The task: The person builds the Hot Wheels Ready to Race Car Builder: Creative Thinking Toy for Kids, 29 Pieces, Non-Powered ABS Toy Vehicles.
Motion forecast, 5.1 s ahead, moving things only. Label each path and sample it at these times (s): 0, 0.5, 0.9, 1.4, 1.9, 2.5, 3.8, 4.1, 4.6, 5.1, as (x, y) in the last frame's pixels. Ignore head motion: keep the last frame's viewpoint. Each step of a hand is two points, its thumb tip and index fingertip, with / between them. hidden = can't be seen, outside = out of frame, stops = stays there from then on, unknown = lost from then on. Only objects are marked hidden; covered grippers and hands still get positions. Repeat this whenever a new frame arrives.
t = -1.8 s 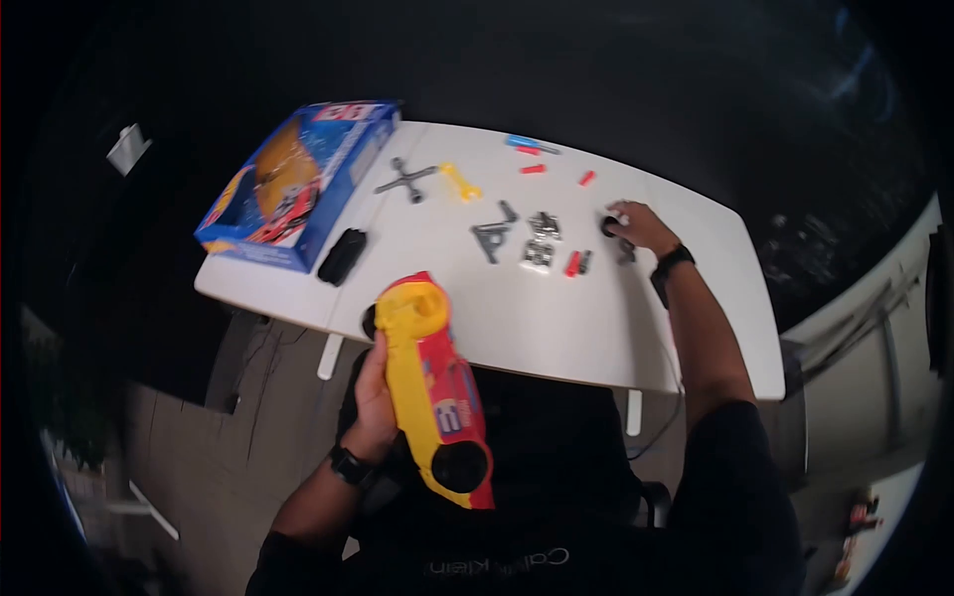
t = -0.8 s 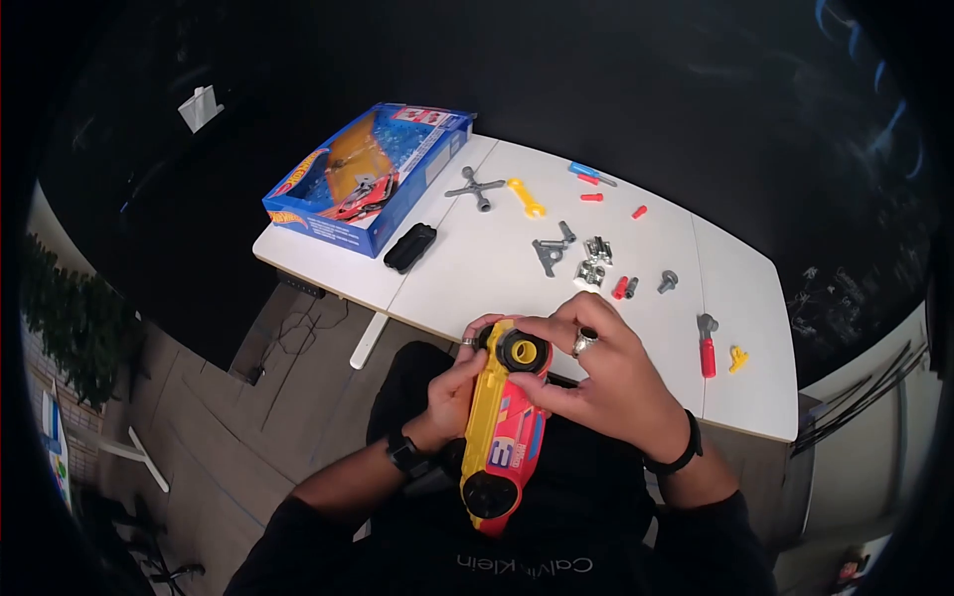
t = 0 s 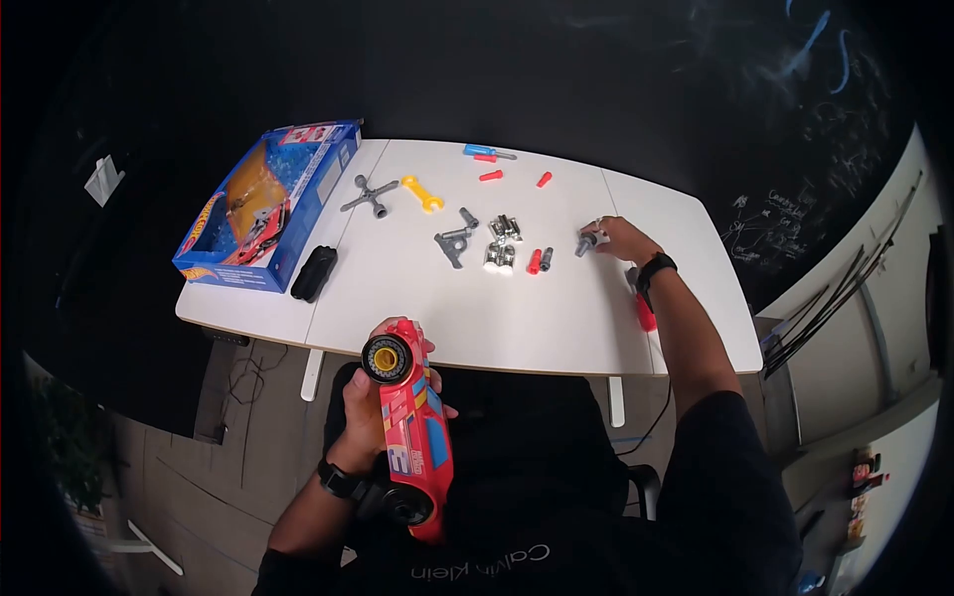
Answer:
red and yellow toy car: (413, 429) (424, 425) (425, 440) (426, 441) (431, 432) (434, 423) (436, 429) stops
black toy wheel: (386, 359) (400, 351) (372, 367) (384, 357) (409, 362) (414, 342) (412, 348) (407, 349) (418, 349) (421, 351)
gray round hubcap: (593, 237) (593, 207) (539, 245) (399, 345) (426, 355) (419, 339) (429, 339) (428, 339) (438, 339) (441, 340)
slim gray screw: (547, 259) (547, 259) (547, 259) (547, 259) (547, 259) (547, 259) (429, 343) (428, 340) (442, 337) (436, 343)
left hand: (357, 364)/(405, 319) (375, 362)/(419, 334) (393, 358)/(406, 326) (398, 361)/(402, 327) (422, 370)/(393, 327) (404, 349)/(398, 326) (410, 352)/(409, 332) (411, 353)/(402, 330) (418, 356)/(408, 332) (417, 359)/(407, 331)
right hand: (599, 243)/(586, 228) (595, 206)/(595, 205) (425, 374)/(383, 360) (412, 425)/(389, 358) (405, 453)/(419, 352) (570, 252)/(558, 239) (444, 346)/(424, 338) (449, 329)/(453, 315) (432, 348)/(450, 339) (455, 345)/(444, 329)

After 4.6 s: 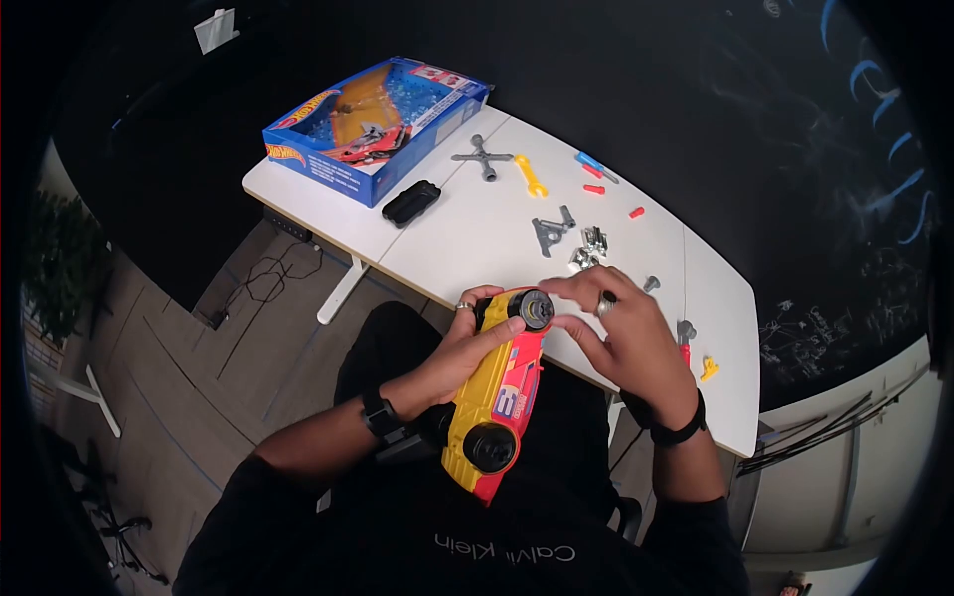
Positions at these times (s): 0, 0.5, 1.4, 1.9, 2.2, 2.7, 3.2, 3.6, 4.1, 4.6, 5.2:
red and yellow toy car: (498, 395) (497, 395) (507, 403) (516, 406) (523, 396) (544, 390) (549, 373) (514, 299) (575, 314) (616, 343) (609, 336)
black toy wheel: (528, 308) (531, 312) (561, 334) (564, 339) (566, 328) (584, 325) (573, 306) (477, 231) (516, 336) (549, 359) (564, 397)
gray round hubcap: (535, 308) (539, 311) (574, 335) (575, 341) (577, 330) (595, 329) (581, 308) (481, 230) (515, 340) (546, 371) (568, 409)
slim gray screw: (538, 308) (543, 309) (581, 334) (594, 339) (599, 329) (621, 328) (595, 311) (490, 226) (527, 303) (559, 373) (580, 412)
left hand: (517, 316)/(502, 292) (516, 318)/(503, 290) (535, 360)/(517, 302) (542, 374)/(523, 304) (547, 371)/(530, 293) (568, 377)/(548, 288) (567, 360)/(531, 261) (499, 274)/(457, 222) (547, 347)/(520, 234) (551, 316)/(556, 324) (562, 343)/(575, 321)
right hand: (554, 311)/(568, 310) (563, 319)/(557, 301) (579, 313)/(582, 291) (604, 338)/(597, 316) (606, 347)/(593, 323) (612, 346)/(616, 314) (600, 348)/(621, 304) (524, 388)/(542, 341) (630, 357)/(636, 313) (698, 335)/(685, 335) (708, 270)/(678, 280)

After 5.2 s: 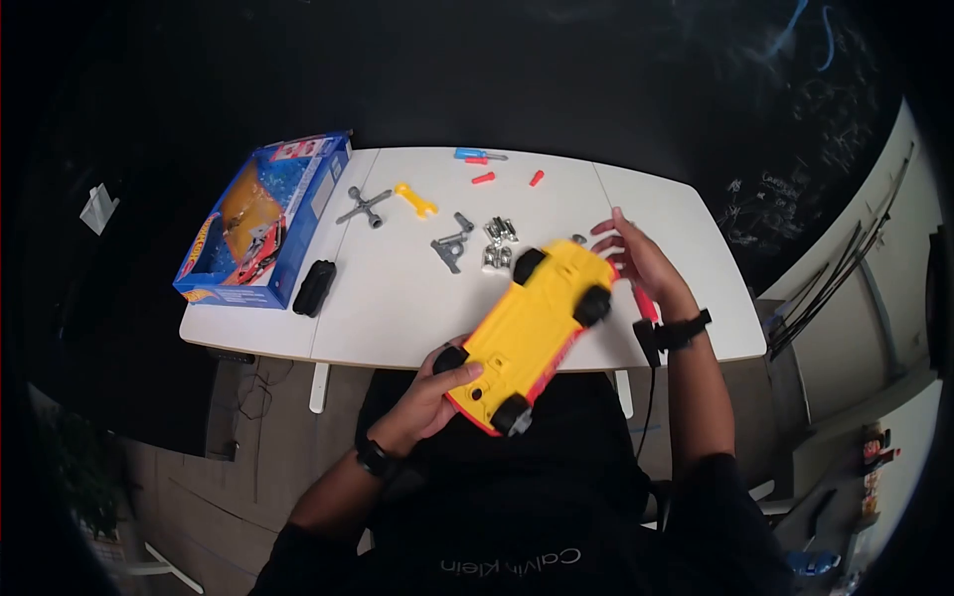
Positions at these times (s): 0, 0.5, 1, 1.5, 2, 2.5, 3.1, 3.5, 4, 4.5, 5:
red and yellow toy car: (529, 335) (413, 287) (425, 311) (421, 309) (412, 309) stops
black toy wheel: (510, 414) (466, 346) (493, 379) (491, 354) (491, 343) (478, 335) stops
gray round hubcap: (519, 423) (479, 347) (503, 381) (500, 348) (501, 338) (488, 330) (486, 327) hidden hidden hidden hidden
slim gray screw: (523, 428) (484, 346) hidden hidden hidden hidden hidden hidden hidden hidden hidden
wide-headed gray bolt: (578, 238) (578, 238) (578, 238) (578, 238) (578, 238) (578, 238) (581, 237) (453, 365) (463, 362) (464, 356) (455, 360)
small yellow bumper piece: (677, 294) (677, 294) (676, 290) (557, 351) (455, 391) (455, 378) (448, 377) (442, 391) stops
left hand: (479, 367)/(491, 334) (420, 358)/(419, 322) (437, 381)/(433, 338) (461, 385)/(433, 332) (457, 388)/(429, 329) (446, 382)/(412, 324) (446, 378)/(418, 323) (447, 374)/(421, 321) (446, 377)/(432, 319) (446, 373)/(421, 325) (446, 374)/(423, 323)
right hand: (612, 210)/(588, 235) (688, 237)/(692, 230) (673, 293)/(679, 287) (585, 326)/(586, 320) (471, 371)/(510, 357) (538, 281)/(542, 292) (573, 240)/(581, 233) (461, 369)/(450, 363) (463, 364)/(462, 363) (477, 364)/(459, 354) (488, 364)/(447, 338)

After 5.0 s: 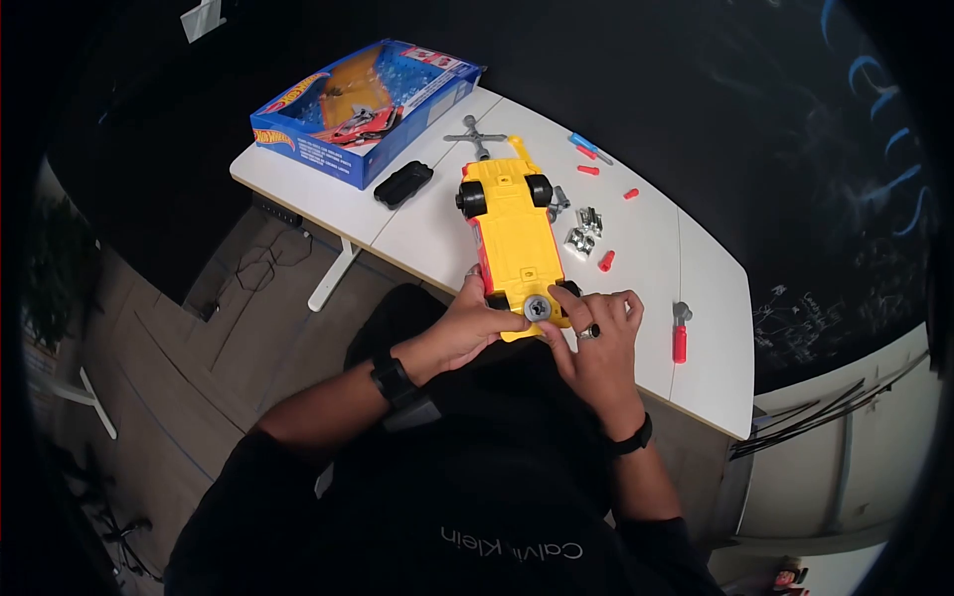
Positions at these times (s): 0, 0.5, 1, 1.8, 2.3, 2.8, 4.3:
red and yellow toy car: (516, 241) (515, 240) (514, 236) (510, 225) (511, 228) (530, 201) (556, 281)
black toy wheel: (569, 294) hidden hidden (562, 289) (555, 285) (547, 280) hidden
small yellow bumper piece: (525, 328) (517, 333) (513, 335) (512, 331) (501, 333) hidden hidden
left hand: (526, 317)/(517, 262) (526, 323)/(516, 260) (519, 323)/(513, 263) (514, 314)/(500, 248) (506, 311)/(504, 258) (519, 289)/(494, 211) (524, 303)/(551, 250)
right hand: (567, 325)/(550, 283) (545, 326)/(541, 301) (533, 330)/(534, 301) (523, 326)/(531, 302) (534, 333)/(543, 309) (584, 360)/(620, 301) (574, 334)/(596, 276)

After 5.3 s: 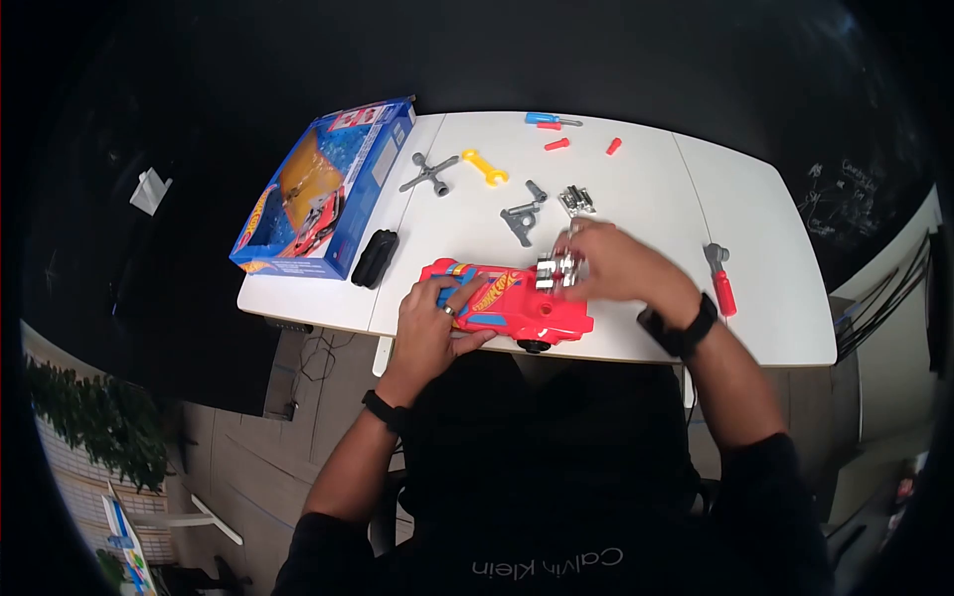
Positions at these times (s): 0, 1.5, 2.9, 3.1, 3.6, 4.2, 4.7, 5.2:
red and yellow toy car: (504, 302) (497, 299) (495, 294) (491, 295) (494, 286) (524, 285) (510, 282) (502, 280)
chrome engine block with pipes: (577, 200) (578, 193) (451, 276) (459, 275) stops
gray exhaust tube: (537, 191) (537, 191) (537, 191) (537, 191) (537, 191) (537, 191) (555, 183) (558, 252)
left hand: (493, 330)/(481, 271) (471, 325)/(423, 263) (474, 322)/(424, 282) (475, 320)/(425, 281) (475, 314)/(443, 273) (501, 300)/(477, 249) (548, 316)/(541, 274) (547, 316)/(532, 276)
right hand: (565, 290)/(565, 256) (573, 202)/(572, 182) (446, 295)/(457, 267) (451, 293)/(455, 263) (483, 270)/(496, 213) (589, 194)/(574, 181) (563, 187)/(560, 181) (568, 251)/(556, 241)

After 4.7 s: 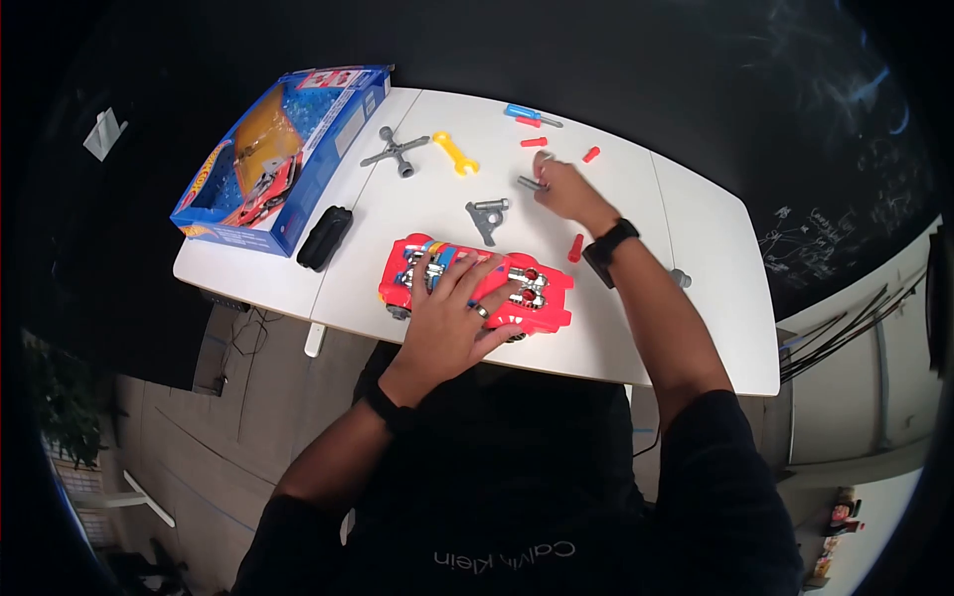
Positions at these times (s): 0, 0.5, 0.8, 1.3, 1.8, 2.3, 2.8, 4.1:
gray exhaust tube: (531, 183) (535, 263) (534, 263) (531, 264) (528, 264) (524, 259) (524, 267) hidden
gray exhaust tube: (492, 204) (492, 204) (492, 204) (492, 204) (492, 204) (492, 204) (492, 204) (519, 275)
right hand: (538, 189)/(537, 182) (547, 264)/(536, 251) (542, 265)/(539, 259) (519, 264)/(533, 262) (539, 268)/(534, 260) (543, 271)/(530, 262) (518, 197)/(505, 175) (537, 288)/(521, 280)

